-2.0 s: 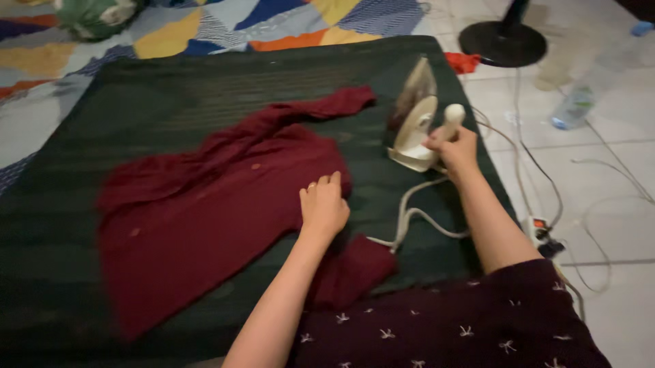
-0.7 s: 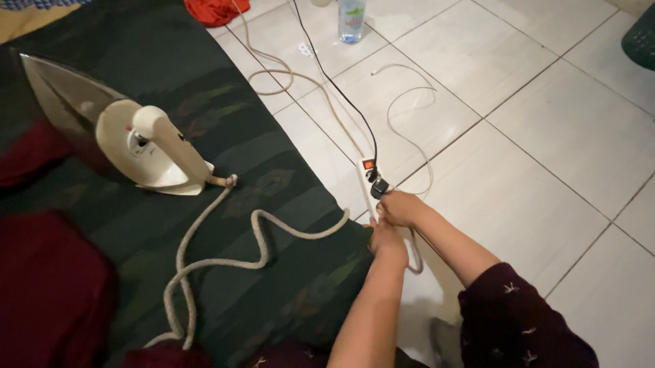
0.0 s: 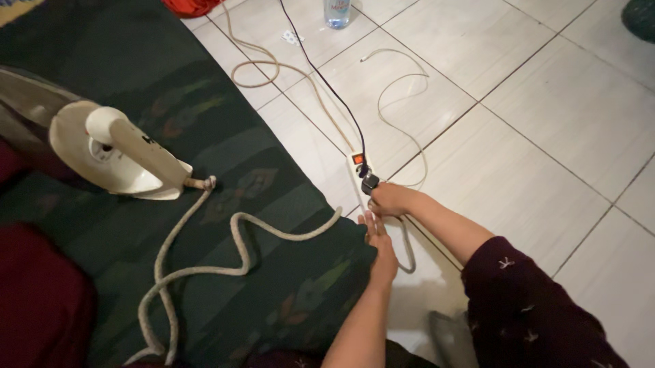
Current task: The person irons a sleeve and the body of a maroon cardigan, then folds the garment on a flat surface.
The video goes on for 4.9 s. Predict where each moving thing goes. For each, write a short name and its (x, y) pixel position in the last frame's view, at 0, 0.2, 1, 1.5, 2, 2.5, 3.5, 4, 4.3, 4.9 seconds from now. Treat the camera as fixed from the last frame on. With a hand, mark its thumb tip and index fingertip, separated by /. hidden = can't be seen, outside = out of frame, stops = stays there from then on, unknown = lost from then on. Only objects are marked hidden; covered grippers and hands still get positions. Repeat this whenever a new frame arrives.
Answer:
maroon cardigan: (41, 296) (41, 296) (41, 296) (41, 296) outside outside outside outside outside outside
left hand: (385, 250)/(373, 217) (388, 255)/(375, 220) (383, 218)/(381, 209) (76, 266)/(82, 245) outside outside outside outside outside outside
right hand: (373, 212)/(380, 211) (377, 215)/(386, 211) (368, 220)/(375, 209) (112, 230)/(128, 224) (31, 323)/(36, 311) outside outside outside outside outside

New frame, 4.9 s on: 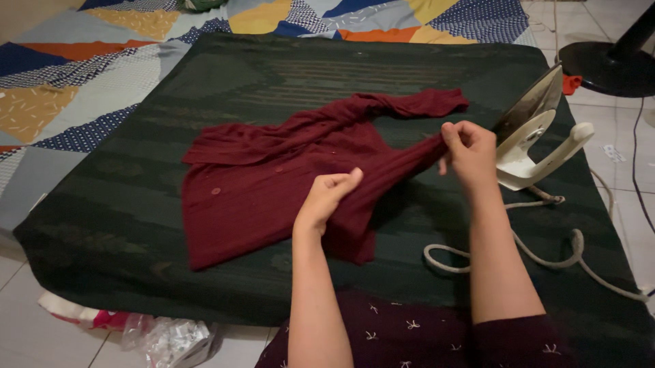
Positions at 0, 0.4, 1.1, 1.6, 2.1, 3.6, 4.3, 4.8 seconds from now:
maroon cardigan: (297, 174) (293, 175) (297, 173) (297, 166) (296, 166) (283, 161) (280, 169) (277, 172)
left hand: (358, 172)/(358, 190) (355, 171)/(360, 162) (383, 188)/(390, 198) (356, 186)/(352, 154) (360, 186)/(356, 166) (298, 165)/(298, 169) (303, 186)/(290, 186) (341, 202)/(332, 196)
right hand: (443, 126)/(441, 142) (423, 142)/(427, 131) (415, 158)/(400, 126) (432, 166)/(416, 115) (481, 115)/(462, 106) (467, 131)/(461, 125) (456, 145)/(440, 136) (492, 149)/(488, 136)

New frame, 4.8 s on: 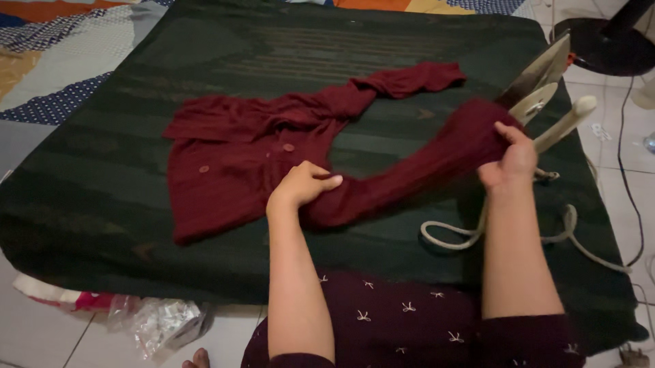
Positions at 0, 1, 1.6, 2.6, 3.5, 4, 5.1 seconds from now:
cream electric iron: (540, 100) (540, 100) (540, 100) (540, 100) (540, 100) (540, 100) (575, 50)
maroon cardigan: (271, 151) (263, 159) (258, 160) (276, 162) (274, 157) (266, 156) (264, 155)
left hand: (338, 182)/(328, 176) (303, 213)/(296, 197) (261, 219)/(269, 210) (356, 188)/(356, 186) (335, 178)/(343, 167) (375, 193)/(383, 175) (423, 204)/(418, 175)
right hand: (496, 128)/(493, 114) (474, 169)/(468, 157) (494, 181)/(511, 167) (514, 192)/(540, 179) (545, 170)/(551, 158) (476, 172)/(469, 165) (576, 57)/(611, 66)

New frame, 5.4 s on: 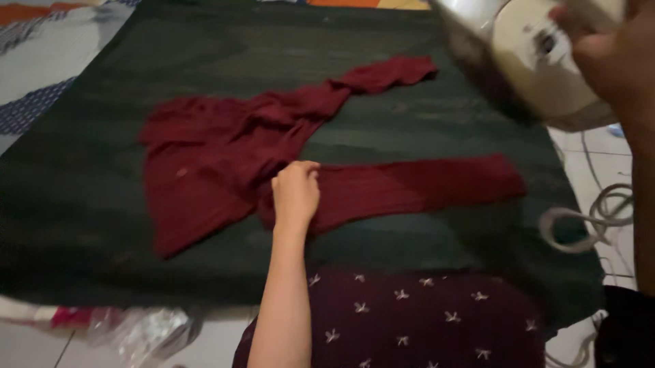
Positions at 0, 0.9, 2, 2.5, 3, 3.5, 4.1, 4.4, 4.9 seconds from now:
cream electric iron: (532, 56) (382, 184) (381, 185) (373, 195) (367, 199) (367, 196) (382, 189) (385, 186) (412, 182)
maroon cardigan: (241, 158) (254, 156) (250, 154) (248, 155) (246, 154) (245, 153) (253, 155) (253, 157) (258, 157)
left hand: (319, 175)/(322, 168) (303, 192)/(305, 180) (285, 209)/(253, 179) (287, 208)/(261, 175) (283, 198)/(275, 175) (285, 198)/(281, 183) (306, 201)/(305, 187) (326, 205)/(331, 192) (347, 206)/(345, 188)
right hand: (516, 47)/(557, 15) (378, 163)/(383, 153) (383, 171)/(381, 159) (382, 183)/(370, 170) (376, 186)/(365, 179) (378, 181)/(363, 174) (385, 178)/(386, 167) (387, 166)/(394, 159) (418, 161)/(422, 155)

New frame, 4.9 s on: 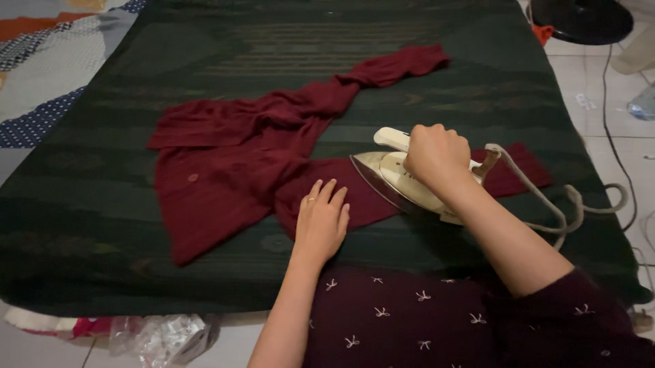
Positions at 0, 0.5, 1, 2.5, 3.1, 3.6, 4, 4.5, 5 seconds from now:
cream electric iron: (411, 178) (447, 177) (491, 171) (536, 164) (456, 170) (539, 164) (472, 181) (451, 175) (515, 172)
left hand: (345, 206)/(343, 187) (384, 200)/(375, 167) (413, 194)/(384, 160) (355, 171)/(345, 160) (325, 158)/(319, 135) (336, 159)/(327, 134) (323, 153)/(308, 128) (331, 154)/(328, 135) (324, 159)/(325, 148)
right hand: (417, 156)/(421, 149) (452, 153)/(456, 145) (492, 150)/(501, 138) (546, 144)/(547, 129) (461, 155)/(458, 142) (550, 142)/(550, 126) (476, 164)/(476, 154) (450, 159)/(448, 144) (524, 150)/(526, 137)

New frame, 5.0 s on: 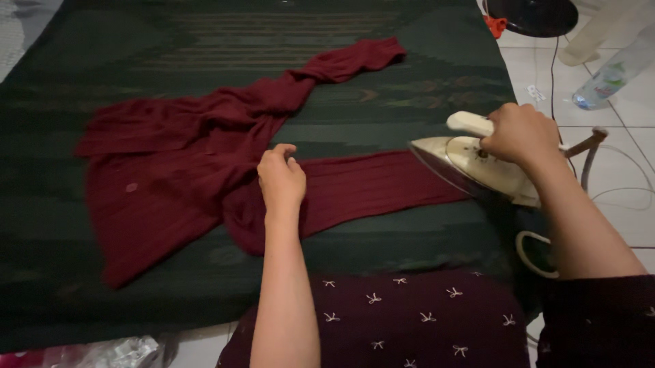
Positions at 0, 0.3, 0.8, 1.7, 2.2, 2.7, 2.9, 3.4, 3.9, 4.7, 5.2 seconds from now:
cream electric iron: (481, 166) (415, 176) (367, 173) (343, 173) (348, 199) (369, 193) (391, 183) (468, 168) (483, 162) (430, 80) (430, 83)
maroon cardigan: (200, 164) (207, 160) (198, 165) (198, 165) (198, 165) (198, 165) (198, 165) (209, 166) (199, 164) (212, 169) (199, 163)
left hand: (293, 160)/(293, 148) (277, 159)/(279, 144) (255, 148)/(258, 133) (240, 146)/(244, 134) (237, 145)/(241, 133) (242, 144)/(246, 132) (285, 144)/(289, 132) (376, 186)/(367, 162) (394, 194)/(379, 162) (341, 160)/(342, 153) (214, 149)/(204, 140)
right hand: (489, 144)/(491, 132) (420, 155)/(423, 146) (366, 158)/(365, 146) (341, 157)/(344, 143) (355, 186)/(342, 175) (379, 179)/(364, 162) (405, 164)/(398, 149) (483, 151)/(481, 138) (502, 137)/(501, 128) (444, 79)/(452, 88) (453, 78)/(486, 53)

